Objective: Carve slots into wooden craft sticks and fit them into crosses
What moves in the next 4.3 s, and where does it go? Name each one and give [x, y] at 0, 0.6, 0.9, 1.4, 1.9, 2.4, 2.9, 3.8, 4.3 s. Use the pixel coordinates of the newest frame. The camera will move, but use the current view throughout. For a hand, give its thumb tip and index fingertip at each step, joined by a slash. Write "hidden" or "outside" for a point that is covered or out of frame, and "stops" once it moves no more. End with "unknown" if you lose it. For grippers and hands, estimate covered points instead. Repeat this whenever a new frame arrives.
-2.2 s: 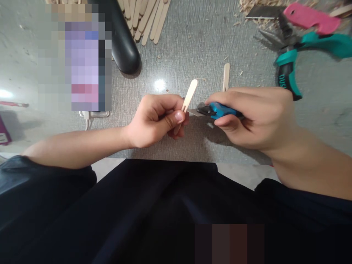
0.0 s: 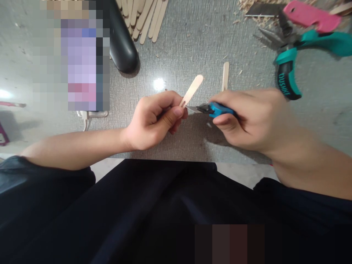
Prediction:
slotted wooden craft stick: [184, 104] [180, 109] [181, 102] [180, 97] [183, 98] [183, 97] [183, 100] [182, 107] [183, 99]
blue utility knife: [220, 111] [214, 117] [217, 108] [222, 103] [222, 105] [222, 105] [222, 107] [217, 113] [228, 112]
left hand: [190, 110]/[178, 123] [182, 115]/[177, 129] [191, 111]/[177, 123] [195, 107]/[178, 118] [190, 107]/[182, 119] [189, 106]/[182, 119] [198, 110]/[181, 121] [191, 115]/[175, 128] [195, 108]/[178, 120]
right hand: [210, 122]/[208, 114] [202, 127]/[199, 116] [198, 123]/[202, 107] [198, 118]/[209, 94] [198, 122]/[205, 103] [201, 123]/[205, 104] [205, 121]/[202, 110] [205, 123]/[191, 116] [221, 126]/[207, 116]

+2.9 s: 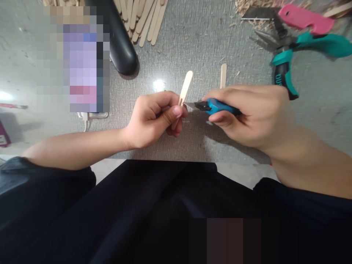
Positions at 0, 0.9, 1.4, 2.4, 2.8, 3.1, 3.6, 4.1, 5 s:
blue utility knife: [219, 108] [215, 114] [226, 112] [220, 107] [220, 106] [221, 106] [221, 106] [221, 106] [218, 96]
left hand: [195, 111]/[180, 121] [189, 115]/[174, 129] [193, 109]/[177, 120] [185, 107]/[180, 120] [189, 115]/[178, 119] [187, 108]/[179, 120] [186, 107]/[178, 120] [188, 108]/[178, 119] [188, 110]/[173, 120]
right hand: [203, 122]/[200, 111] [203, 124]/[190, 116] [219, 126]/[205, 117] [207, 121]/[204, 108] [206, 119]/[206, 109] [208, 118]/[207, 108] [207, 120]/[207, 107] [208, 119]/[208, 107] [205, 107]/[213, 105]

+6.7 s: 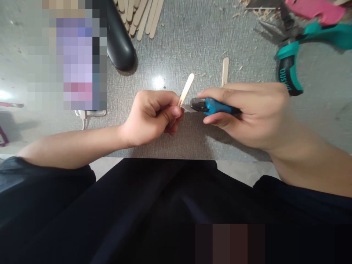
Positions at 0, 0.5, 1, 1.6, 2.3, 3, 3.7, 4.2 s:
slotted wooden craft stick: [180, 103] [181, 95] [183, 96] [181, 92] [182, 96] [182, 100] stops
blue utility knife: [216, 107] [226, 103] [222, 102] [228, 98] [223, 101] [220, 104] stops
left hand: [200, 111]/[173, 126] [200, 100]/[175, 117] [201, 103]/[176, 117] [198, 98]/[179, 113] [185, 103]/[175, 114] [188, 105]/[176, 120] [187, 106]/[177, 120] [189, 108]/[180, 122]
right hand: [200, 126]/[193, 106] [199, 125]/[205, 93] [203, 121]/[204, 100] [199, 119]/[209, 96] [199, 121]/[205, 104] [196, 122]/[203, 105] [202, 123]/[206, 111] [201, 123]/[202, 109]

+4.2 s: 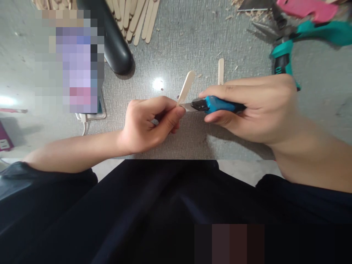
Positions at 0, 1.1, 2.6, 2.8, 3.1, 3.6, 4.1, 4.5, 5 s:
slotted wooden craft stick: [179, 103] [184, 113] [184, 116] [184, 116] [182, 113] [182, 108] [178, 98] [179, 98] [182, 99]
blue utility knife: [218, 105] [219, 112] [218, 115] [218, 114] [216, 115] [221, 109] [219, 101] stops
left hand: [185, 109]/[178, 123] [202, 128]/[176, 131] [204, 129]/[178, 133] [199, 126]/[177, 134] [200, 124]/[177, 132] [189, 119]/[181, 127] [188, 110]/[177, 118] [186, 105]/[180, 118] [189, 114]/[179, 116]
right hand: [197, 123]/[199, 110] [201, 135]/[198, 119] [200, 137]/[193, 118] [199, 137]/[191, 118] [195, 137]/[192, 120] [199, 133]/[199, 115] [193, 121]/[202, 98] [200, 123]/[201, 104] [198, 125]/[202, 110]

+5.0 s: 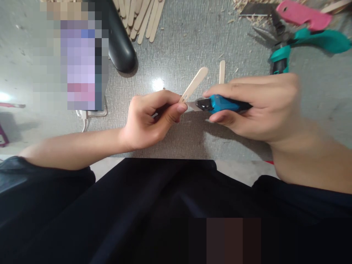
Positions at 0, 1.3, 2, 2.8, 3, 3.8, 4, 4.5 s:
slotted wooden craft stick: [185, 98] [186, 108] [184, 122] [186, 124] [186, 113] [190, 103] [187, 109] [182, 97]
blue utility knife: [222, 103] [221, 110] [215, 119] [220, 121] [224, 115] [235, 126] [212, 131] [233, 88]
left hand: [192, 112]/[181, 115] [195, 127]/[186, 128] [198, 150]/[183, 139] [194, 131]/[183, 138] [195, 121]/[182, 131] [194, 120]/[192, 111] [202, 131]/[181, 118] [205, 113]/[175, 104]
right hand: [200, 124]/[203, 110] [206, 131]/[198, 114] [199, 144]/[190, 121] [202, 144]/[196, 118] [205, 137]/[203, 116] [200, 112]/[201, 116] [184, 127]/[182, 127] [213, 115]/[222, 95]

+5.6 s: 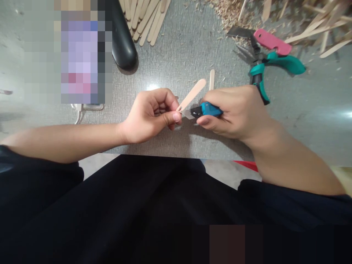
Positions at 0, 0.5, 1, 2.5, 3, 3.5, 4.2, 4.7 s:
slotted wooden craft stick: [180, 109] [176, 118] [176, 109] [183, 123] [182, 123] [182, 119] [179, 107] [179, 110]
blue utility knife: [211, 110] [203, 116] [208, 110] [210, 119] [207, 120] [204, 121] [209, 111] [209, 112]
left hand: [199, 125]/[172, 116] [189, 134]/[166, 125] [201, 122]/[168, 115] [198, 141]/[174, 128] [181, 136]/[172, 129] [186, 130]/[172, 127] [201, 118]/[169, 115] [197, 121]/[167, 119]
right hand: [194, 125]/[214, 116] [184, 132]/[207, 121] [185, 124]/[198, 111] [194, 136]/[207, 124] unknown

